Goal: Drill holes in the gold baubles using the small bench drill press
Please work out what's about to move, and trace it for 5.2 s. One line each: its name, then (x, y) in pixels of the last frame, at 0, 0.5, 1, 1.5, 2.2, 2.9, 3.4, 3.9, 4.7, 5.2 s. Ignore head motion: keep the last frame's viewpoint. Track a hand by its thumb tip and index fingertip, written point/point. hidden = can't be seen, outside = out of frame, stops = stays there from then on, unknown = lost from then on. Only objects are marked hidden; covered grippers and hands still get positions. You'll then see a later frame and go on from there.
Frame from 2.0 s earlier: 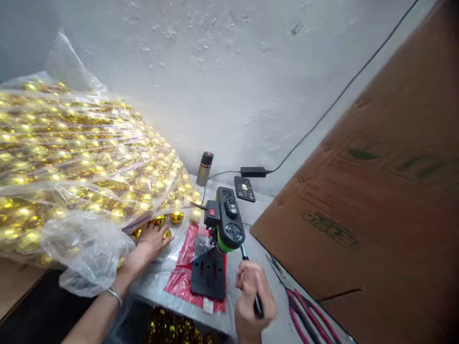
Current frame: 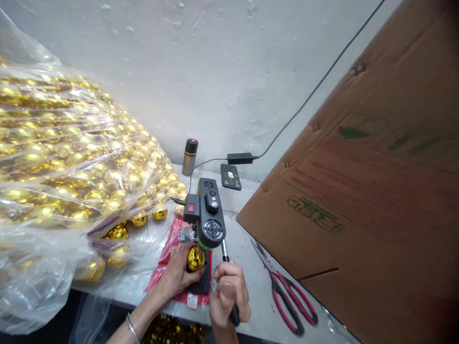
drill press lever with black grip: (229, 282) (229, 283) (229, 283) (226, 283) (230, 281) (230, 278) (239, 275) (237, 279) (241, 275) (235, 281)
gold bauble: (140, 219) (140, 219) (140, 219) (140, 219) (138, 216) (151, 221) (188, 260) (190, 260) (196, 258) (195, 258)
left hand: (199, 268)/(198, 251) (198, 268)/(199, 249) (201, 269)/(198, 248) (200, 268)/(199, 248) (142, 223)/(147, 216) (158, 223)/(154, 213) (193, 270)/(192, 246) (193, 268)/(193, 248) (203, 267)/(199, 246) (200, 266)/(197, 250)
right hand: (226, 281)/(211, 288) (227, 283)/(213, 292) (231, 283)/(213, 292) (229, 281)/(212, 295) (230, 270)/(218, 289) (226, 268)/(216, 288) (234, 255)/(224, 280) (231, 261)/(219, 281) (236, 254)/(226, 280) (230, 267)/(219, 287)

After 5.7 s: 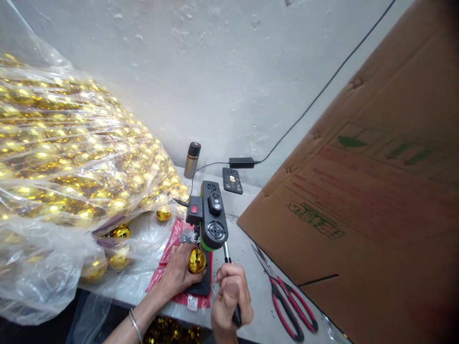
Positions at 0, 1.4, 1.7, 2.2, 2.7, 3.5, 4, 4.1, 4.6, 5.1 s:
drill press lever with black grip: (231, 284) (221, 282) (243, 275) (237, 277) (240, 276) (241, 277) (233, 283) stops
gold bauble: (164, 214) (164, 214) (164, 214) (161, 216) (168, 237) (197, 258) stops
left hand: (200, 270)/(198, 255) (200, 271)/(198, 255) (200, 275)/(198, 252) (166, 218)/(163, 212) (175, 239)/(167, 225) (195, 268)/(200, 249) (197, 271)/(198, 253) stops
right hand: (229, 279)/(217, 296) (221, 287)/(207, 293) (237, 259)/(224, 278) (233, 262)/(223, 286) (237, 257)/(224, 280) (237, 258)/(225, 280) (230, 274)/(218, 295) (228, 277)/(216, 295) (230, 285)/(215, 296) (229, 283)/(215, 295)

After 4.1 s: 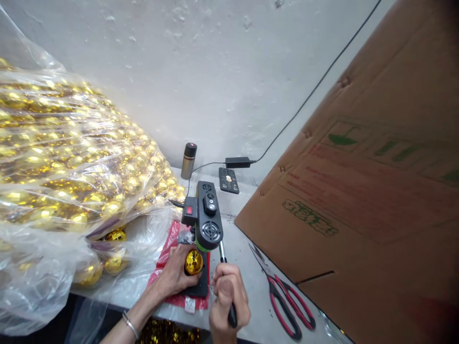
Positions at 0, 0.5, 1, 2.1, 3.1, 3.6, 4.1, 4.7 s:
drill press lever with black grip: (227, 284) (227, 285) (227, 285) (218, 283) (231, 277) stops
gold bauble: (177, 212) (177, 212) (177, 212) (177, 212) (174, 215) (168, 231) (187, 262) (193, 262)
left hand: (194, 273)/(195, 254) (197, 274)/(195, 258) (197, 275)/(195, 257) (198, 276)/(196, 256) (185, 210)/(183, 207) (174, 222)/(174, 223) (191, 266)/(188, 248) (194, 268)/(195, 250)
right hand: (223, 277)/(212, 296) (226, 286)/(211, 297) (224, 284)/(211, 296) (218, 288)/(204, 296) (227, 263)/(218, 286) (229, 258)/(218, 281) (229, 260)/(218, 283) (227, 262)/(217, 285)

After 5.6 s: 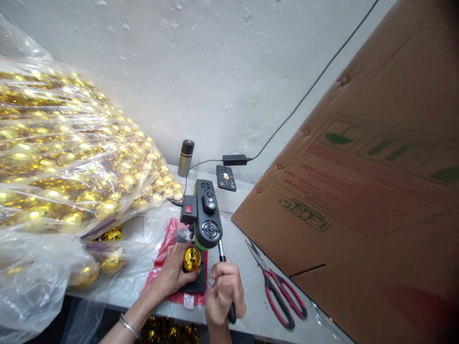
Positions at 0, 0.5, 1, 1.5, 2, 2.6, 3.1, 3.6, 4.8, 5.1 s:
drill press lever with black grip: (227, 281) (226, 281) (225, 280) (220, 278) (238, 268) (228, 275) (232, 274) (231, 276) (227, 283) (227, 284)
gold bauble: hidden hidden hidden hidden hidden (142, 211) (149, 222) (184, 253) (192, 259) (192, 260)
left hand: (194, 268)/(193, 251) (195, 268)/(194, 251) (195, 268)/(195, 249) (198, 268)/(194, 247) (194, 279)/(192, 251) (147, 210)/(149, 210) (155, 217)/(153, 212) (189, 262)/(186, 242) (195, 268)/(194, 250) (195, 269)/(195, 250)
right hand: (227, 280)/(212, 291) (227, 281)/(212, 292) (225, 280)/(211, 290) (220, 283)/(205, 292) (231, 254)/(222, 276) (226, 263)/(216, 284) (227, 258)/(217, 280) (227, 260)/(216, 282) (225, 281)/(211, 292) (227, 282)/(213, 295)

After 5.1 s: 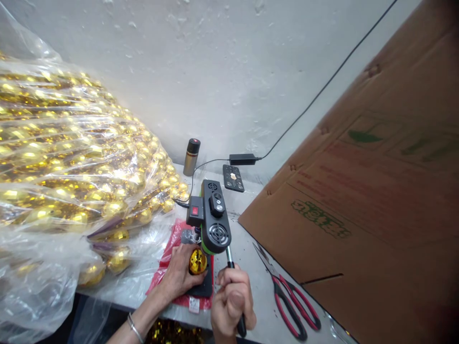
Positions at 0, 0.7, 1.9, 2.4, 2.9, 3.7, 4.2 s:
gold bauble: (198, 261) (199, 261) (189, 288) hidden hidden hidden hidden
gold bauble: hidden hidden hidden hidden (148, 213) (164, 256) (170, 260)
left hand: (200, 271)/(200, 251) (201, 271)/(201, 254) (175, 269)/(174, 252) (137, 239)/(142, 235) (151, 215)/(147, 207) (168, 248)/(172, 249) (176, 254)/(175, 256)
right hand: (236, 289)/(220, 301) (236, 289)/(219, 299) (233, 270)/(223, 287) (230, 272)/(220, 290) (231, 272)/(221, 295) (229, 273)/(216, 284) (231, 274)/(217, 285)

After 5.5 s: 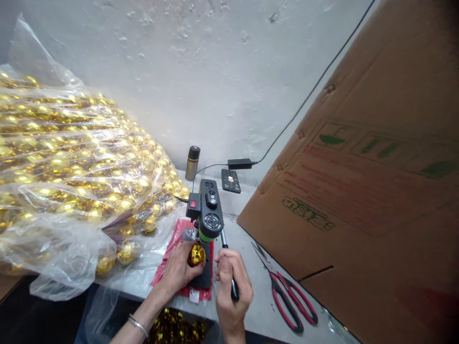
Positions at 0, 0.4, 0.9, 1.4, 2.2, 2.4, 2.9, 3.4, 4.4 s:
drill press lever with black grip: (229, 267) (228, 269) (230, 274) (229, 273) (223, 274) (220, 274) (234, 267) (230, 266) (233, 263)
gold bauble: (196, 255) (198, 257) (199, 260) (200, 260) (200, 259) (201, 259) (188, 289) hidden hidden
gold bauble: hidden hidden hidden hidden hidden hidden hidden (134, 226) (188, 250)
left hand: (200, 261)/(198, 245) (202, 265)/(199, 247) (201, 267)/(200, 250) (202, 268)/(200, 250) (202, 269)/(200, 251) (204, 268)/(200, 251) (193, 305)/(187, 268) (138, 233)/(147, 226) (192, 249)/(188, 242)
right hand: (225, 258)/(215, 273) (225, 264)/(215, 280) (226, 273)/(216, 285) (228, 273)/(216, 284) (223, 282)/(209, 289) (215, 279)/(205, 286) (228, 253)/(219, 270) (227, 256)/(217, 273) (229, 249)/(219, 264)

